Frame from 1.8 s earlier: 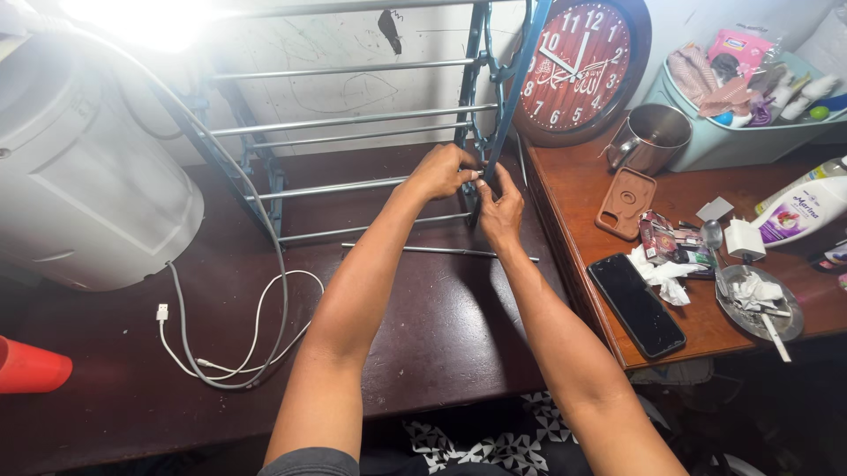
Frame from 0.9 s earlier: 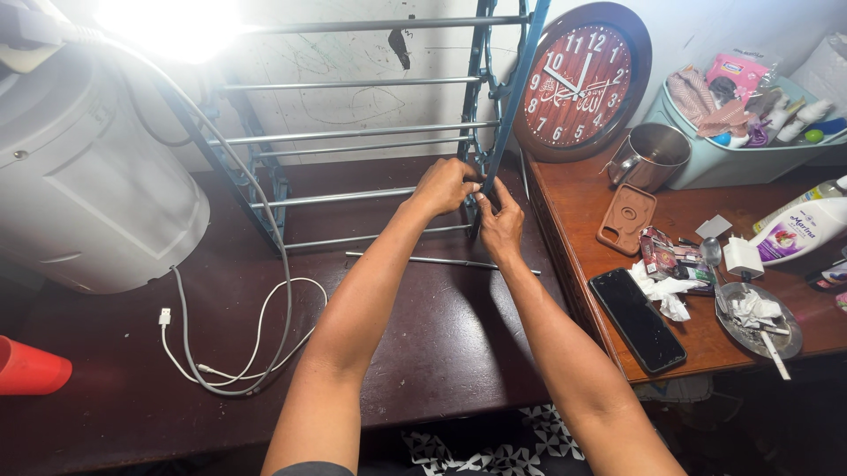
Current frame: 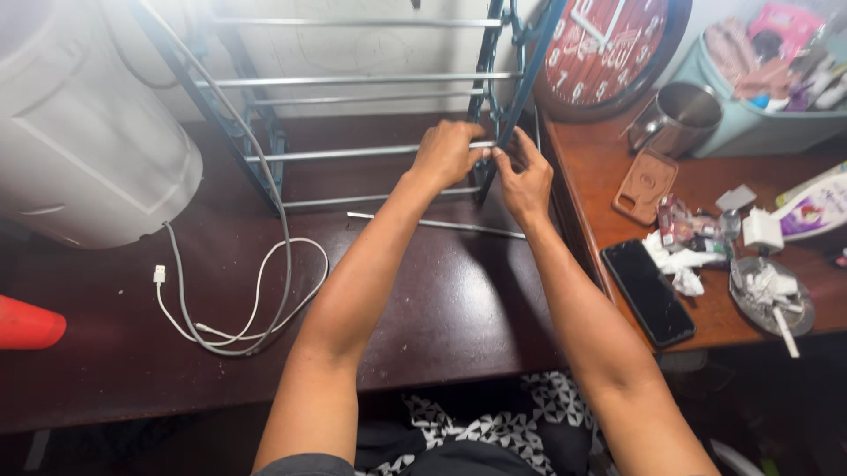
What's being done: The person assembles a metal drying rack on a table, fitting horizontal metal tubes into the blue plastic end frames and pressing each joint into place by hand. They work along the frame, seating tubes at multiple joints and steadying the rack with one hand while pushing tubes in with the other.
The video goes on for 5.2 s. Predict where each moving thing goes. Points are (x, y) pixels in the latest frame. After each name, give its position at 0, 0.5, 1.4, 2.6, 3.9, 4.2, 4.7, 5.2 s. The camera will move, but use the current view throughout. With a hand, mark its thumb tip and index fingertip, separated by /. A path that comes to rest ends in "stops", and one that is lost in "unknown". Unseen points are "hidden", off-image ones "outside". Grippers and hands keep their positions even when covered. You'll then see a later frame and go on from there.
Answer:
left hand: (489, 153)/(481, 137) (504, 102)/(505, 82) (512, 76)/(513, 73) (509, 68)/(509, 72) (510, 74)/(511, 73) stops
right hand: (496, 150)/(511, 124) (510, 103)/(533, 69) (515, 82)/(533, 56) (508, 88)/(526, 55) stops

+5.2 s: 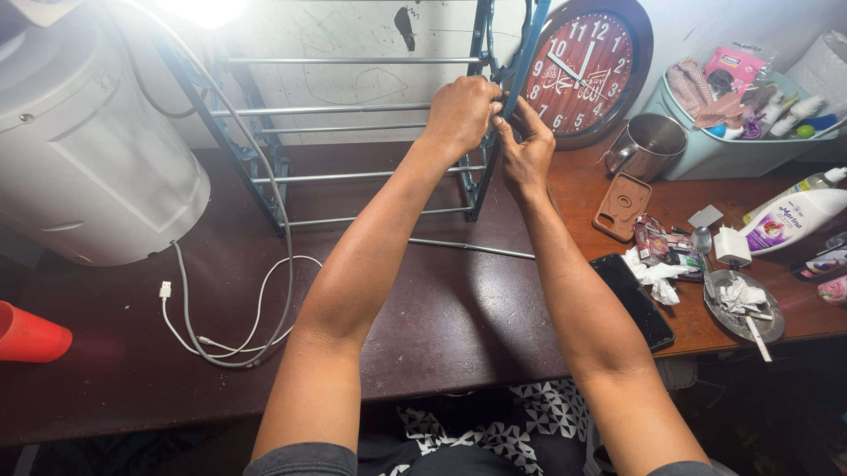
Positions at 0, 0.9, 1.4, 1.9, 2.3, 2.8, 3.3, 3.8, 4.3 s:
left hand: (498, 106)/(498, 101) (489, 115)/(489, 99) (487, 114)/(486, 86) (489, 108)/(486, 103) (489, 108)/(487, 103) (489, 108)/(488, 103) (488, 107)/(488, 104) (490, 107)/(500, 100) (489, 108)/(500, 99)

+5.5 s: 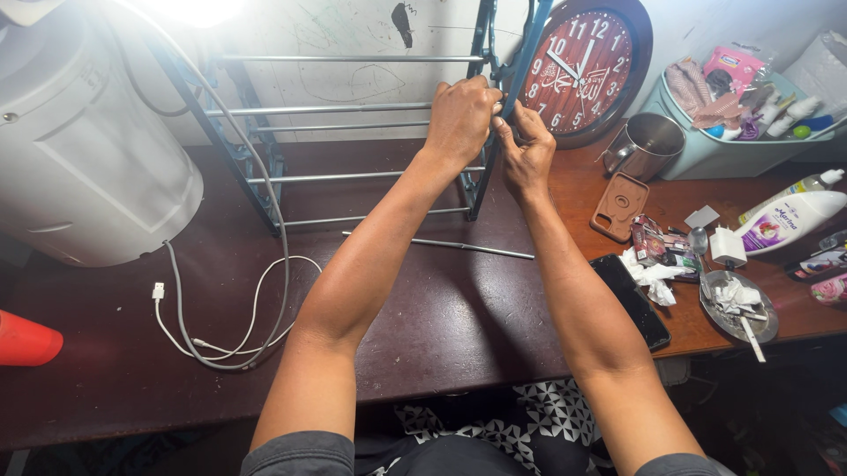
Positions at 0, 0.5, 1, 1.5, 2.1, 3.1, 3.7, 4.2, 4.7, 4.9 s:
left hand: (494, 107)/(497, 106) (483, 111)/(493, 83) (473, 180)/(469, 173) (468, 174)/(466, 176) (466, 170)/(465, 174) (477, 173)/(465, 171) (469, 71)/(469, 68) (472, 60)/(478, 60) (466, 59)/(471, 58) (464, 58)/(470, 58)
right hand: (495, 120)/(507, 94) (487, 140)/(508, 107) (488, 150)/(506, 116) (487, 151)/(507, 120) (486, 150)/(503, 119) (484, 151)/(496, 129) (479, 136)/(503, 98) stops

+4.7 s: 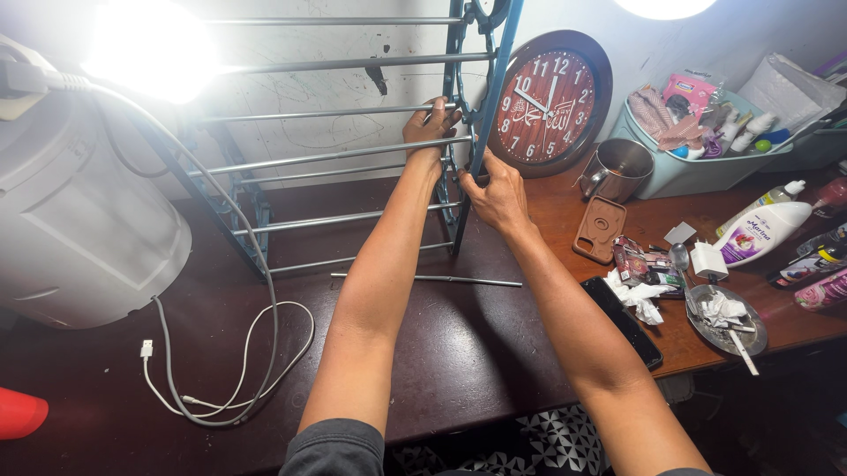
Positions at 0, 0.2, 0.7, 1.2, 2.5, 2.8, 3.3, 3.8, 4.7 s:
left hand: (441, 99)/(446, 98) (439, 99)/(445, 98) (435, 101)/(440, 101) (434, 97)/(438, 95) (439, 95)/(444, 93) (442, 95)/(448, 95) (440, 121)/(437, 116) (438, 165)/(436, 157) (447, 228)/(444, 225)
right hand: (461, 172)/(472, 137) (461, 172)/(473, 136) (461, 172)/(469, 141) (462, 172)/(467, 146) (441, 160)/(467, 108) (441, 160)/(463, 111) (456, 180)/(471, 131) (452, 213)/(468, 172) (456, 237)/(467, 204)

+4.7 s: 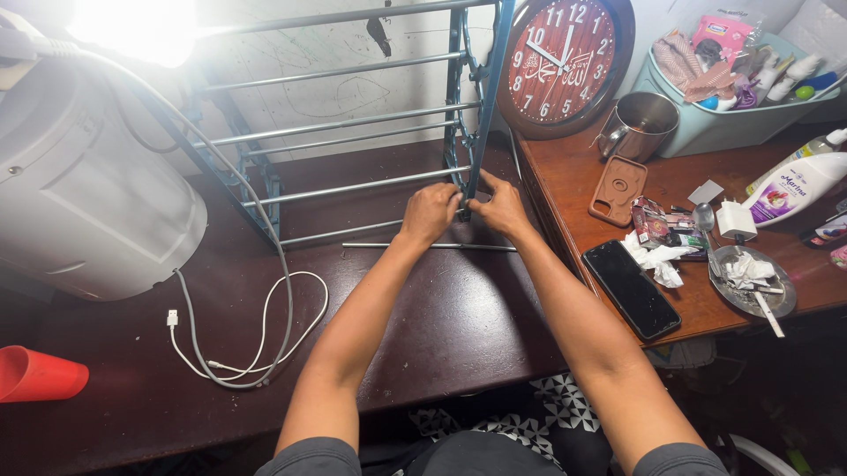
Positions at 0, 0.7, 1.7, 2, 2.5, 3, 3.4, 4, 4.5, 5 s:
drying rack with metal tubes and blue end frames: (351, 122) (346, 136) (341, 154) (343, 154) (345, 154) (347, 155) (346, 157) (344, 161) stops
left hand: (459, 196)/(456, 193) (427, 185)/(434, 176) (443, 187)/(446, 183) (437, 184)/(439, 178) (445, 183)/(449, 179) (444, 183)/(449, 181) (447, 185)/(449, 183) (444, 192)/(449, 185) (443, 190)/(450, 185) (440, 182)/(445, 176)
right hand: (469, 205)/(481, 171) (485, 199)/(479, 184) (460, 186)/(459, 188) (461, 185)/(460, 188) (461, 186)/(461, 189) (460, 187)/(460, 182) stops

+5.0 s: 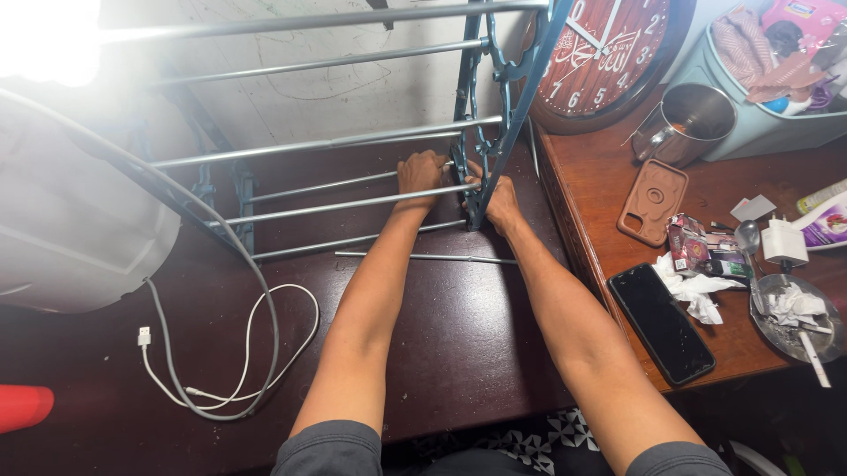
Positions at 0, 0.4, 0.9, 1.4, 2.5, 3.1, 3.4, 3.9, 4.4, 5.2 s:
drying rack with metal tubes and blue end frames: (333, 141) (338, 143) (338, 142) (336, 141) (326, 109) stops
left hand: (444, 166)/(450, 159) (449, 171)/(452, 168) (447, 172)/(453, 170) (452, 171)/(452, 170) (456, 211)/(459, 201) (457, 210)/(459, 201) (458, 210)/(461, 203) (459, 210)/(462, 203) (460, 210)/(462, 201) (477, 197)/(462, 180)
right hand: (465, 180)/(467, 163) (467, 179)/(465, 163) (467, 180)/(466, 163) (466, 178)/(464, 164) (463, 215)/(472, 185) (464, 214)/(472, 185) (465, 213)/(471, 185) (465, 214)/(472, 185) (464, 214)/(469, 186) (465, 208)/(480, 175)

